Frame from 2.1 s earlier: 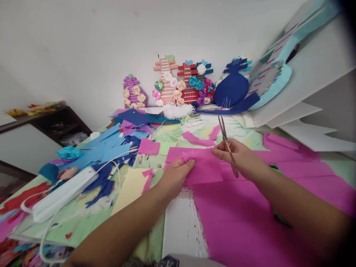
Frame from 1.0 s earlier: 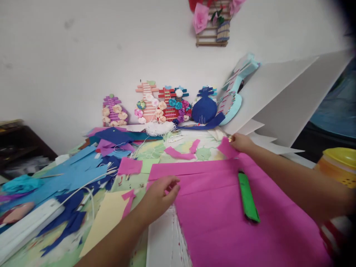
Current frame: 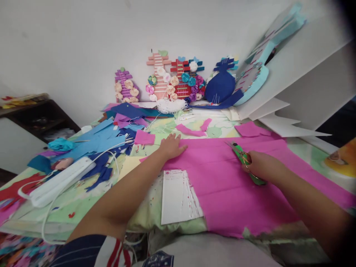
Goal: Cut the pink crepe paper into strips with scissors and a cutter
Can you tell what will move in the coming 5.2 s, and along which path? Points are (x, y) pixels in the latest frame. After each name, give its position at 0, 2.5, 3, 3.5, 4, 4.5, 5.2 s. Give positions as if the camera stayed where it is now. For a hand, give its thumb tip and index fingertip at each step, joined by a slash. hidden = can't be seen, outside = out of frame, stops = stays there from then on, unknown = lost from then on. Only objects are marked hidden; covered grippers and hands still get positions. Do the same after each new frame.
gold-handled scissors: (243, 157) (289, 157) (244, 151) (205, 145) (202, 154) (225, 152) (217, 157)
green utility cutter: (248, 165) (301, 168) (297, 165) (294, 162) stops
pale yellow card template: (130, 166) (130, 166) (137, 173) (139, 178) (147, 187) (210, 180) (206, 178)
large pink crepe paper sheet: (236, 182) (249, 186) (246, 176) stops
left hand: (187, 146)/(181, 136) (237, 259)/(229, 213) (142, 172)/(129, 170) (142, 161)/(138, 159) (144, 158)/(143, 152) (195, 160)/(200, 157) (207, 230)/(204, 214)
right hand: (244, 167)/(250, 167) (286, 171)/(301, 170) unknown

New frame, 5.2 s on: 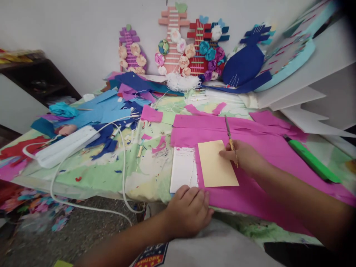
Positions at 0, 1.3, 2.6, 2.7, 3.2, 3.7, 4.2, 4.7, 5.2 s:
gold-handled scissors: (231, 143) (207, 162) (208, 156) (208, 157) (206, 159) (209, 157) (208, 158) (208, 159) (252, 133)
pale yellow card template: (217, 163) (212, 171) (214, 172) (214, 173) (214, 175) (215, 176) (213, 174) (214, 175) (215, 172)
left hand: (211, 210)/(211, 196) (209, 210)/(206, 203) (206, 208)/(207, 196) (206, 211)/(205, 203) (207, 237)/(215, 226) (195, 171)/(187, 182) (199, 197)/(193, 180) (199, 197)/(200, 179) (212, 187)/(201, 184)
right hand: (221, 153)/(227, 151) (214, 168)/(208, 156) (210, 165)/(209, 153) (210, 165)/(209, 154) (212, 166)/(216, 163) (208, 169)/(215, 160) (207, 170)/(211, 158) (207, 170)/(212, 163) (240, 134)/(238, 140)

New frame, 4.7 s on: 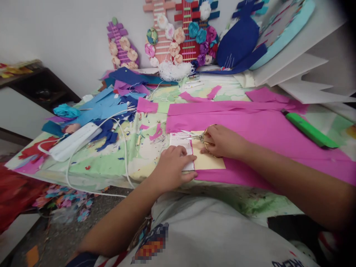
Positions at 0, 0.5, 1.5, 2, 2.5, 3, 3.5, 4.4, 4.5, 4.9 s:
gold-handled scissors: (202, 138) (235, 104) (214, 116) (253, 113) stops
green utility cutter: (310, 130) (310, 130) (310, 130) (296, 114) (321, 102) (221, 83) (221, 99) (220, 93) (220, 95) (224, 91)
left hand: (195, 173)/(196, 158) (206, 163)/(197, 162) (209, 162)/(209, 146) (206, 161)/(209, 148) (209, 163)/(209, 149) stops
right hand: (202, 150)/(207, 143) (225, 106)/(227, 114) (212, 119)/(222, 125) (286, 118)/(296, 117) (308, 79)/(290, 81) (203, 91)/(210, 99) (217, 91)/(217, 95) (223, 88)/(218, 89) (222, 88)/(217, 91) (226, 81)/(222, 92)

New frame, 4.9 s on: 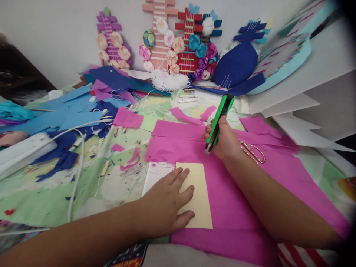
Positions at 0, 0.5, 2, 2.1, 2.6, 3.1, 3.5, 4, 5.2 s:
green utility cutter: (219, 123) (216, 133) (199, 134) (200, 135) (199, 134) (203, 133) (203, 136) (203, 138) (208, 141)
right hand: (223, 112)/(216, 122) (221, 114)/(212, 133) (205, 126)/(198, 137) (207, 126)/(198, 137) (209, 124)/(196, 138) (192, 145)/(193, 140) (185, 154)/(183, 148) (184, 158)/(179, 149) (183, 160)/(178, 157)

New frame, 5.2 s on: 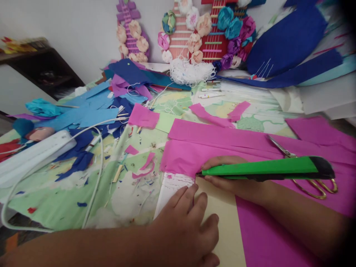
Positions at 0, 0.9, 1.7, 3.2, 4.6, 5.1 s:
green utility cutter: (266, 169) (271, 166) (275, 165) (282, 163) (287, 162) (292, 166)
left hand: (217, 256)/(216, 216) (218, 260)/(219, 207) stops
right hand: (208, 178)/(201, 171) (212, 178)/(203, 172) (214, 178)/(208, 174) (220, 177)/(213, 174) (225, 177)/(218, 173) (226, 180)/(219, 175)

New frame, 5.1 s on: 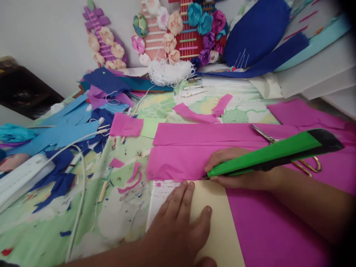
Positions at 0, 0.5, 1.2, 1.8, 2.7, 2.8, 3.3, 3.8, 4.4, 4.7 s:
green utility cutter: (273, 154) (269, 151) (271, 148) (270, 146) (265, 144) (264, 140) (253, 140) (274, 138) (272, 147) (264, 148)
left hand: (211, 258)/(210, 208) (210, 254)/(211, 209) (213, 257)/(211, 209) (214, 257)/(210, 209) (213, 255)/(209, 209) (211, 256)/(209, 210) (212, 253)/(210, 211) (236, 262)/(224, 210) (233, 247)/(225, 206) (234, 248)/(225, 207)
right hand: (214, 178)/(206, 175) (215, 179)/(207, 174) (215, 178)/(209, 176) (218, 176)/(212, 173) (222, 178)/(216, 175) (224, 176)/(218, 173) (225, 175)/(220, 172) (223, 169)/(239, 170) (224, 170)/(241, 174) (219, 173)/(237, 175)

